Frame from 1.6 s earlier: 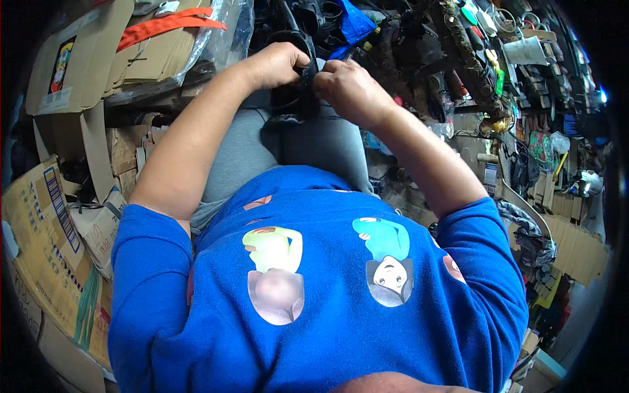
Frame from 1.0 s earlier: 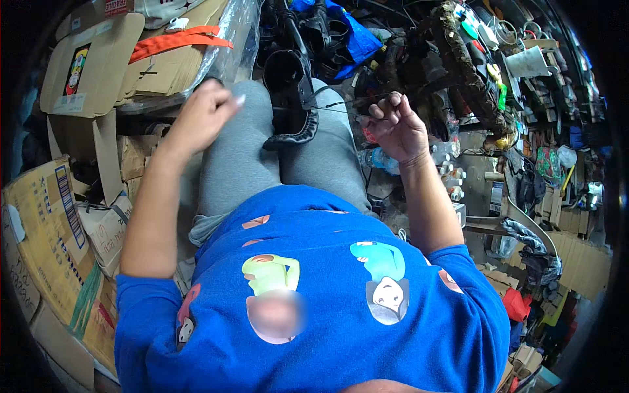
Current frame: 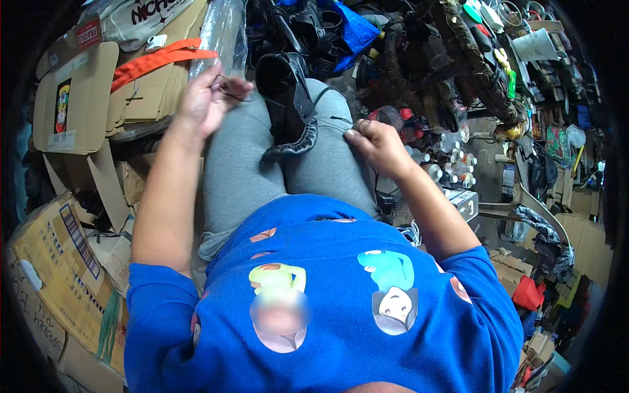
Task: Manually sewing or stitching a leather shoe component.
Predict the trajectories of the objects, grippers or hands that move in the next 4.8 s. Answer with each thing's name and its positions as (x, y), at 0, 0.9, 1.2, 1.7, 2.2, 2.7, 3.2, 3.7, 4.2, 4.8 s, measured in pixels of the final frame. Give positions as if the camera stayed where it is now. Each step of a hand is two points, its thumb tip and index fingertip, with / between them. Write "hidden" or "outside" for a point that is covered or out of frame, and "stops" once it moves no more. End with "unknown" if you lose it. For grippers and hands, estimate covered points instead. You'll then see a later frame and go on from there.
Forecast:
black sewing thread: (334, 122) (348, 133) (352, 123) (348, 121) (319, 124) (318, 125) (315, 122) (316, 122) (318, 118) (331, 126)
left hand: (214, 55)/(216, 79) (302, 109)/(302, 104) (307, 128)/(308, 120) (303, 119)/(290, 94) (271, 135)/(283, 115) (274, 134)/(295, 118) (282, 126)/(292, 119) (285, 126)/(292, 121) (282, 127)/(277, 123) (240, 145)/(250, 139)
right hand: (350, 135)/(355, 134) (415, 102)/(406, 112) (531, 106)/(524, 99) (436, 106)/(431, 100) (339, 128)/(329, 119) (338, 128)/(319, 106) (339, 125)/(324, 105) (335, 129)/(327, 103) (331, 121)/(340, 119) (381, 55)/(353, 58)

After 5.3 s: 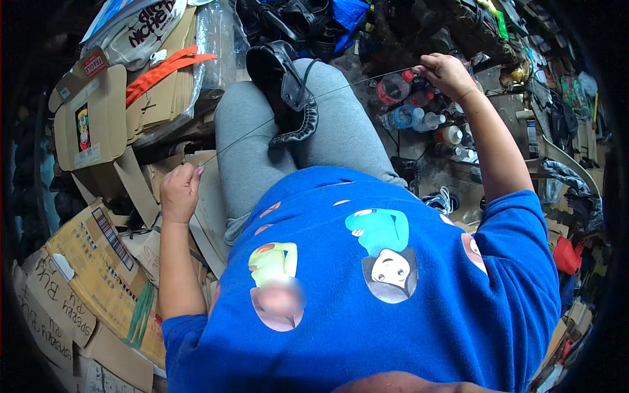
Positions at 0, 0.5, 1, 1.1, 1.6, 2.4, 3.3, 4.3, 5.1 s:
black leather shoe: (285, 93) (285, 93) (258, 56) (272, 68) (237, 104) (250, 133) (242, 137) (238, 141) (244, 135)
small stitching awl: hidden hidden hidden hidden hidden hidden (238, 103) (227, 110) (242, 104)
left hand: (201, 171)/(194, 173) (248, 98)/(275, 67) (254, 42)/(247, 22) (260, 50)/(248, 23) (213, 84)/(207, 74) (224, 109)/(224, 108) (221, 111)/(222, 109) (215, 109)/(222, 104) (225, 106)/(231, 107)
right hand: (413, 71)/(426, 69) (429, 74)/(435, 64) (347, 74)/(351, 47) (302, 73)/(314, 43) (320, 92)/(320, 102) outside (249, 106)/(249, 105) (251, 110)/(228, 111) (257, 100)/(249, 105)

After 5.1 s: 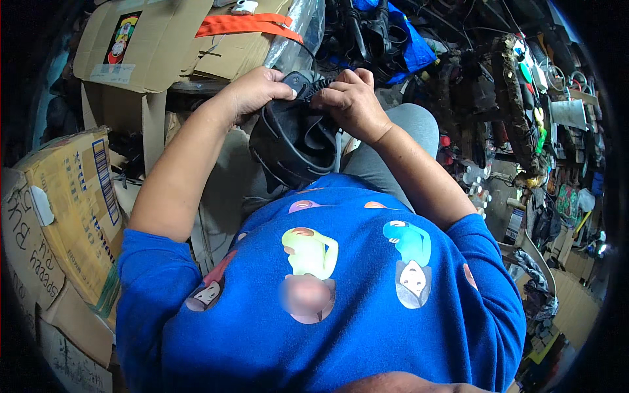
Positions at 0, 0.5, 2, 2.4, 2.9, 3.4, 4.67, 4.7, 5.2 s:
black leather shoe: (297, 133) (312, 120) (332, 115) (332, 112) (331, 106) (335, 111) (314, 126) stops
left hand: (294, 96)/(296, 98) (306, 93)/(300, 81) (323, 129)/(322, 101) (324, 122)/(319, 96) (323, 117)/(321, 89) (323, 126)/(329, 99) (301, 100)/(298, 95) (301, 100)/(298, 95) (295, 95)/(294, 85)
right hand: (327, 106)/(318, 107) (328, 99)/(331, 92) (345, 110)/(336, 96) (340, 116)/(334, 101) (349, 107)/(345, 94) (361, 110)/(355, 97) (325, 97)/(328, 94) (324, 96)/(327, 94) (323, 95)/(320, 91)

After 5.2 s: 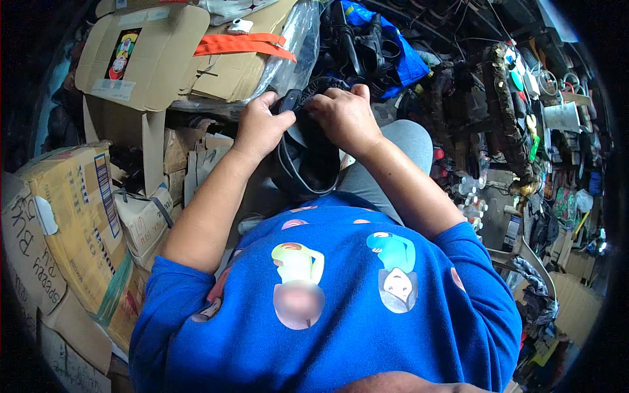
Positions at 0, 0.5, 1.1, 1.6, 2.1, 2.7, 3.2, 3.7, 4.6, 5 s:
black leather shoe: (308, 140) (307, 139) (299, 138) (291, 140) (289, 140) (292, 140) (291, 136) (304, 139) (340, 128) (320, 144)
small stitching awl: hidden (325, 118) (308, 111) (304, 107) (302, 107) (304, 113) (313, 110) hidden hidden hidden
left hand: (290, 114)/(290, 104) (293, 109)/(295, 100) (289, 107)/(293, 104) (288, 109)/(292, 104) (288, 109)/(292, 102) (293, 115)/(297, 103) (293, 113)/(296, 105) (296, 111)/(295, 103) (330, 134)/(335, 111) (313, 127)/(316, 114)
right hand: (317, 114)/(315, 110) (333, 122)/(331, 116) (319, 120)/(315, 111) (324, 115)/(318, 111) (319, 113)/(313, 109) (323, 117)/(308, 113) (327, 113)/(318, 113) (323, 117)/(321, 110) (357, 122)/(350, 106) (356, 124)/(349, 119)

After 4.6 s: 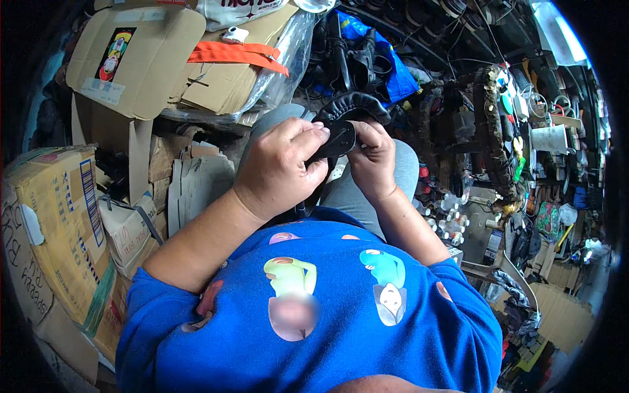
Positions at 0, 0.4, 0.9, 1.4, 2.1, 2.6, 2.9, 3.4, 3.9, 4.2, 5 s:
black leather shoe: (329, 149) (308, 165) (313, 165) (318, 163) (305, 163) (293, 160) (291, 158) (292, 163) (281, 141) (295, 134) (279, 130)
black sewing thread: hidden hidden hidden hidden hidden hidden hidden hidden (341, 125) (324, 152) hidden
left hand: (319, 156)/(326, 134) (302, 147)/(306, 134) (305, 159)/(305, 145) (310, 165)/(311, 151) (299, 142)/(298, 131) (287, 130)/(284, 121) (287, 128)/(285, 119) (289, 131)/(285, 127) (291, 125)/(304, 137) (295, 140)/(316, 111) (291, 144)/(295, 133)
right hand: (346, 143)/(339, 127) (344, 145)/(338, 140) (335, 156)/(337, 147) (331, 149)/(332, 137) (326, 143)/(325, 138) (323, 137)/(322, 134) (322, 136)/(320, 135) (308, 129)/(308, 126) (365, 142)/(363, 131) (331, 160)/(328, 151) (347, 155)/(340, 151)

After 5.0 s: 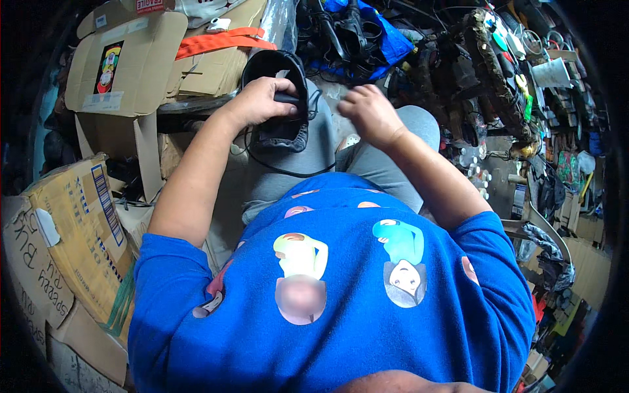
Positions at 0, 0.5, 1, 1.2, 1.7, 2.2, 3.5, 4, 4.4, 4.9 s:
black leather shoe: (278, 102) (279, 102) (279, 101) (282, 102) (280, 101) (281, 105) (284, 98) (291, 98) (292, 97) (293, 92)
left hand: (292, 113)/(294, 102) (294, 108)/(294, 98) (297, 107)/(297, 101) (296, 109)/(296, 103) (297, 110)/(299, 102) (298, 120)/(303, 107) (307, 106)/(302, 100) (319, 105)/(307, 103) (318, 102)/(315, 106) (320, 95)/(316, 100)
right hand: (349, 114)/(342, 112) (323, 119)/(322, 114) (325, 119)/(322, 117) (329, 118)/(329, 116) (336, 118)/(333, 116) (334, 129)/(329, 128) (328, 121)/(326, 120) (340, 133)/(336, 135) (339, 115)/(334, 113) (345, 103)/(337, 99)

